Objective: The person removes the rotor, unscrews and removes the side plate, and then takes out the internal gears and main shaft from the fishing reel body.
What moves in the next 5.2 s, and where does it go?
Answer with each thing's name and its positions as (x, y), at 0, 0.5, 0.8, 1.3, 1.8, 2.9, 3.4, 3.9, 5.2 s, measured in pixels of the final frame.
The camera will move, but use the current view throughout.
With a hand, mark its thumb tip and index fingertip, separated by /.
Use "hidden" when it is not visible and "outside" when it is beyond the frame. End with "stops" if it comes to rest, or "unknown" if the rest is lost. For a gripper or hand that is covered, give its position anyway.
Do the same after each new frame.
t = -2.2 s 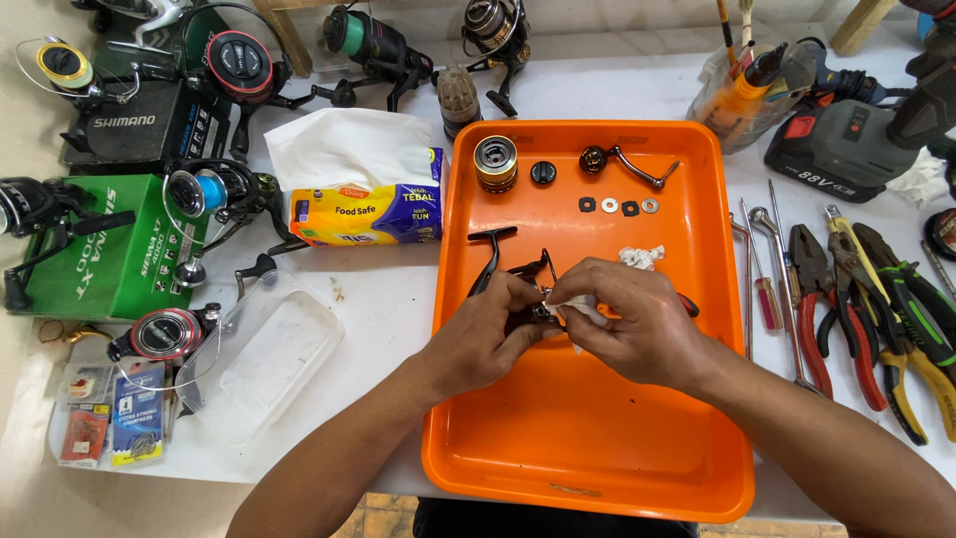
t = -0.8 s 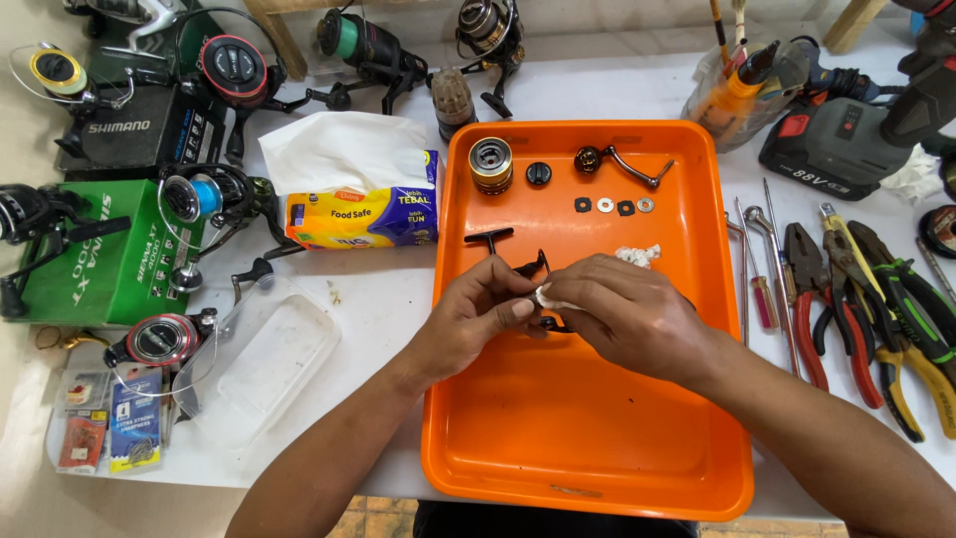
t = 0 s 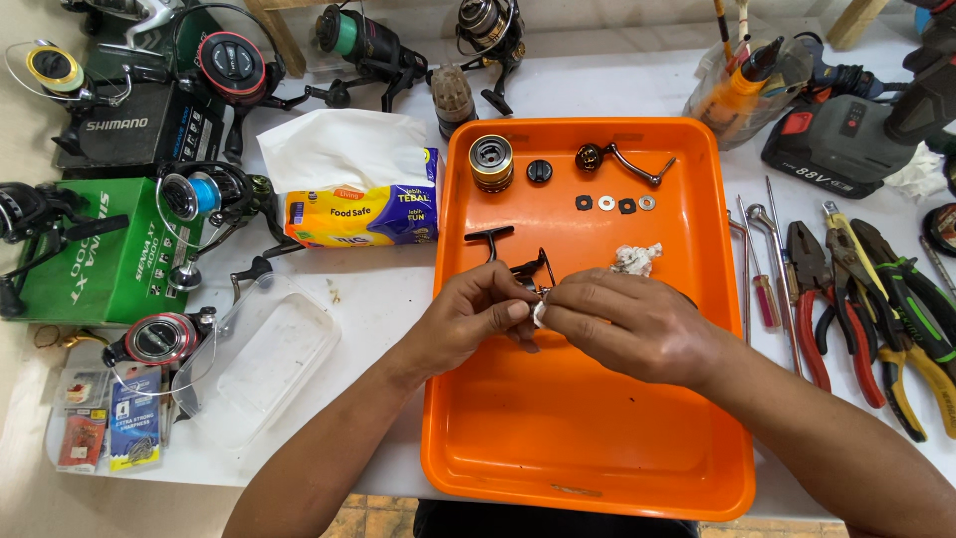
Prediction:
black fishing reel body: (520, 281) (520, 281) (520, 281) (520, 281) (520, 281) (520, 281) (520, 281) (515, 308) (513, 275)
small metal sleeve: (536, 309) (539, 304) (537, 295) (542, 304) (509, 286) (540, 310) (618, 211) (673, 141) (647, 159)
twisted white tissue: (539, 312) (567, 330) (543, 295) (581, 348) (588, 336) (584, 363) stops
left hand: (528, 308)/(534, 301) (535, 314)/(538, 316) (528, 301)/(533, 293) (549, 320)/(552, 333) (497, 293)/(488, 273) (542, 323)/(530, 269) (544, 324)/(525, 264) (514, 284)/(510, 265) (514, 294)/(512, 221)
right hand: (559, 314)/(545, 321) (557, 314)/(549, 302) (559, 288)/(547, 298) (554, 313)/(553, 317) (565, 311)/(555, 307) (550, 317)/(545, 300) (581, 283)/(576, 259) (673, 153)/(679, 137) (618, 254)/(613, 239)

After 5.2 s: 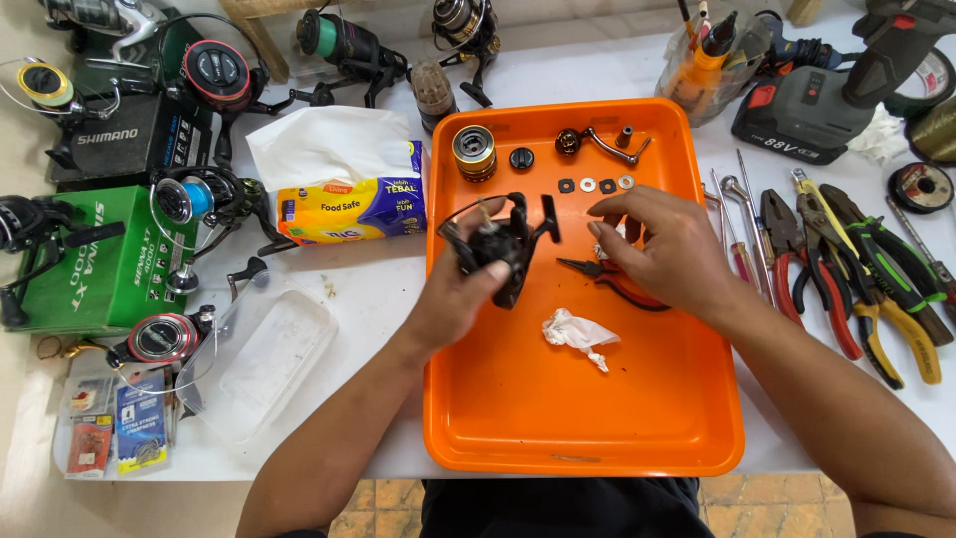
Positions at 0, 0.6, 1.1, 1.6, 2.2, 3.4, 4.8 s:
black fishing reel body: (500, 251) (485, 258) (489, 248) (521, 269) (513, 273) (520, 289) (544, 302)
crumpled dirty tissue wad: (609, 244) (609, 240) (608, 238) hidden hidden (661, 235) (661, 235)
red-handled needle-nose pliers: (612, 278) (612, 278) (612, 278) (612, 278) (612, 278) (617, 277) (761, 227)
left hand: (503, 269)/(497, 200) (472, 258)/(490, 217) (476, 244)/(484, 208) (519, 254)/(524, 227) (515, 258)/(470, 231) (517, 291)/(446, 298) (502, 262)/(459, 266)
right hand: (600, 226)/(594, 211) (591, 233)/(595, 240) (581, 233)/(586, 227) (574, 268)/(580, 258) (573, 279)/(577, 262) (616, 326)/(656, 282) (564, 99)/(588, 92)

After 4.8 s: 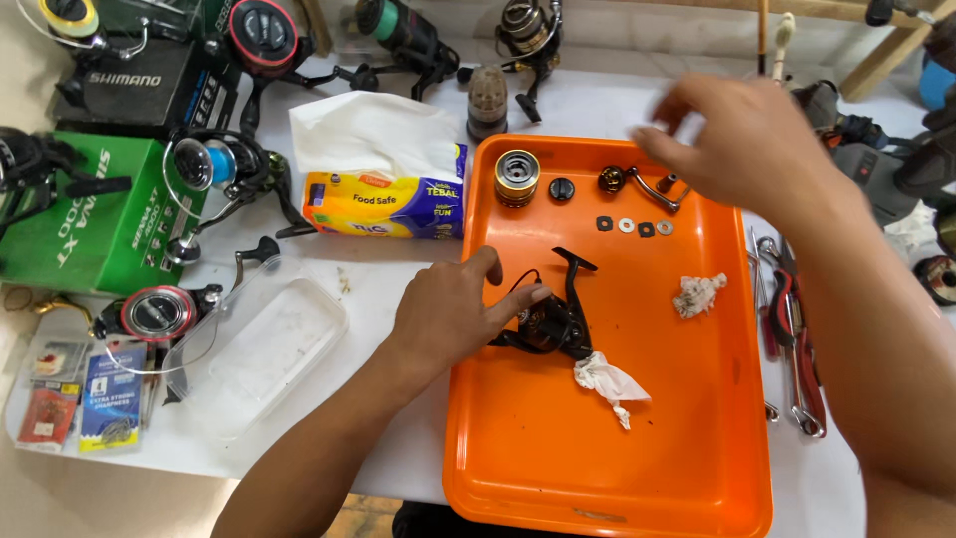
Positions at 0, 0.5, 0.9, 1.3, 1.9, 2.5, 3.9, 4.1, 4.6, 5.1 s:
blue screwdriver bit holder: (487, 124) (475, 120) (508, 107) (597, 286) (623, 299) (616, 285) (596, 285) (593, 282) (587, 272) (563, 244)
translucent screwdriver set cap: (487, 94) (479, 88) (535, 76) (616, 266) (637, 276) (666, 276) (636, 280) (644, 283) (673, 267) (780, 191)
left hand: (542, 292)/(489, 284) (515, 253)/(476, 256) (497, 234)/(459, 185) (618, 320)/(600, 196) (650, 298)/(623, 198) (628, 288)/(591, 187) (621, 290)/(613, 206) (619, 291)/(611, 204) (615, 290)/(613, 208) (615, 255)/(598, 228)
right hand: (636, 135)/(659, 132) (469, 106)/(501, 71) (501, 96)/(575, 65) (597, 297)/(614, 236) (626, 248)/(628, 287) (705, 226)/(648, 233) (607, 303)/(644, 267) (652, 311)/(619, 283) (669, 294)/(645, 274) (751, 194)/(779, 150)

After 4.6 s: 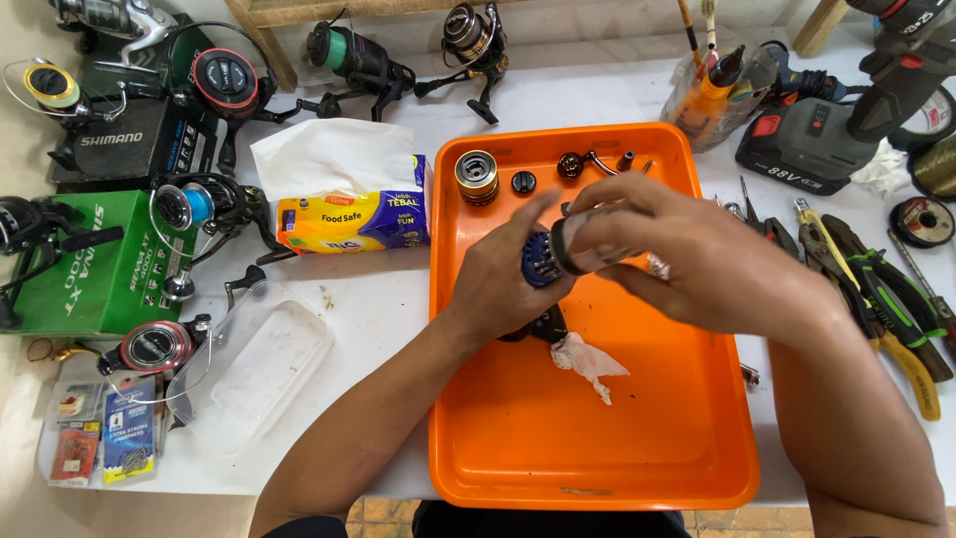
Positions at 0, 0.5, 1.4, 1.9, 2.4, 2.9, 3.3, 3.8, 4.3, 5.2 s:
blue screwdriver bit holder: (541, 260) (502, 235) (496, 227) (501, 228) (501, 236) (511, 239) (513, 233) (526, 233) (531, 242) (539, 248)
translucent screwdriver set cap: (595, 242) (686, 159) (555, 98) (558, 98) stops
black and orange screwdriver handle: hidden (499, 225) (505, 223) (509, 223) (508, 226) (656, 164) (606, 197) (602, 209) (611, 216) (620, 217)
left hand: (571, 274)/(555, 195) (551, 239)/(533, 215) (540, 231)/(523, 210) (541, 234)/(522, 214) (538, 240)/(532, 213) (560, 267)/(536, 222) (550, 252)/(528, 196) (558, 256)/(540, 184) (569, 263)/(541, 204) (574, 269)/(557, 209)
right hand: (602, 269)/(575, 253) (665, 164)/(689, 120) (541, 107)/(559, 74) (502, 104)/(521, 108) (509, 225)/(507, 210) (701, 78)/(682, 94) (567, 202)/(561, 182) (564, 215)/(546, 180) (573, 223)/(553, 195) (577, 216)/(564, 210)

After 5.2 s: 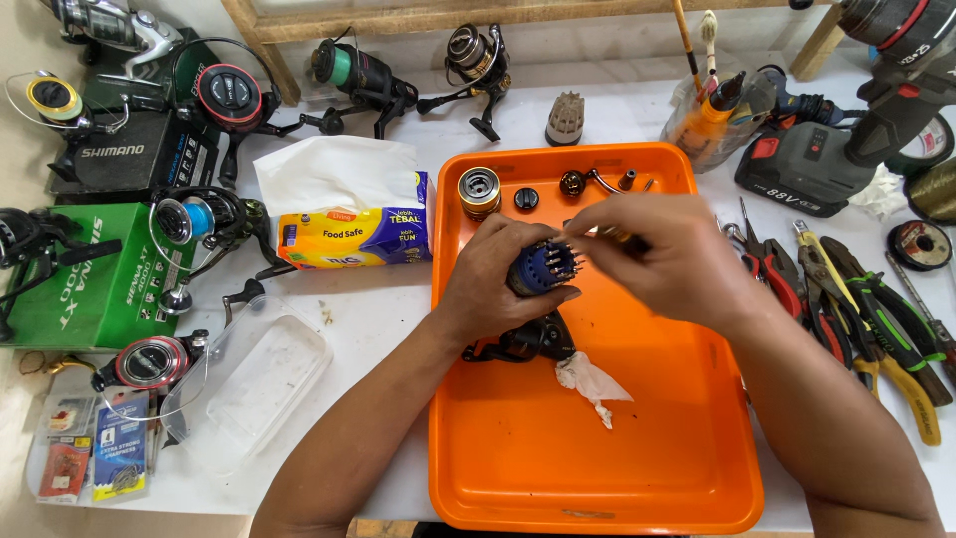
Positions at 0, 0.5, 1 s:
blue screwdriver bit holder: (542, 267) (520, 244) (521, 246)
black and orange screwdriver handle: (624, 239) (705, 168) (653, 226)
left hand: (577, 289)/(560, 229) (561, 269)/(530, 209) (557, 266)/(529, 208)
right hand: (582, 236)/(568, 231) (660, 174)/(682, 179) (652, 246)/(650, 232)

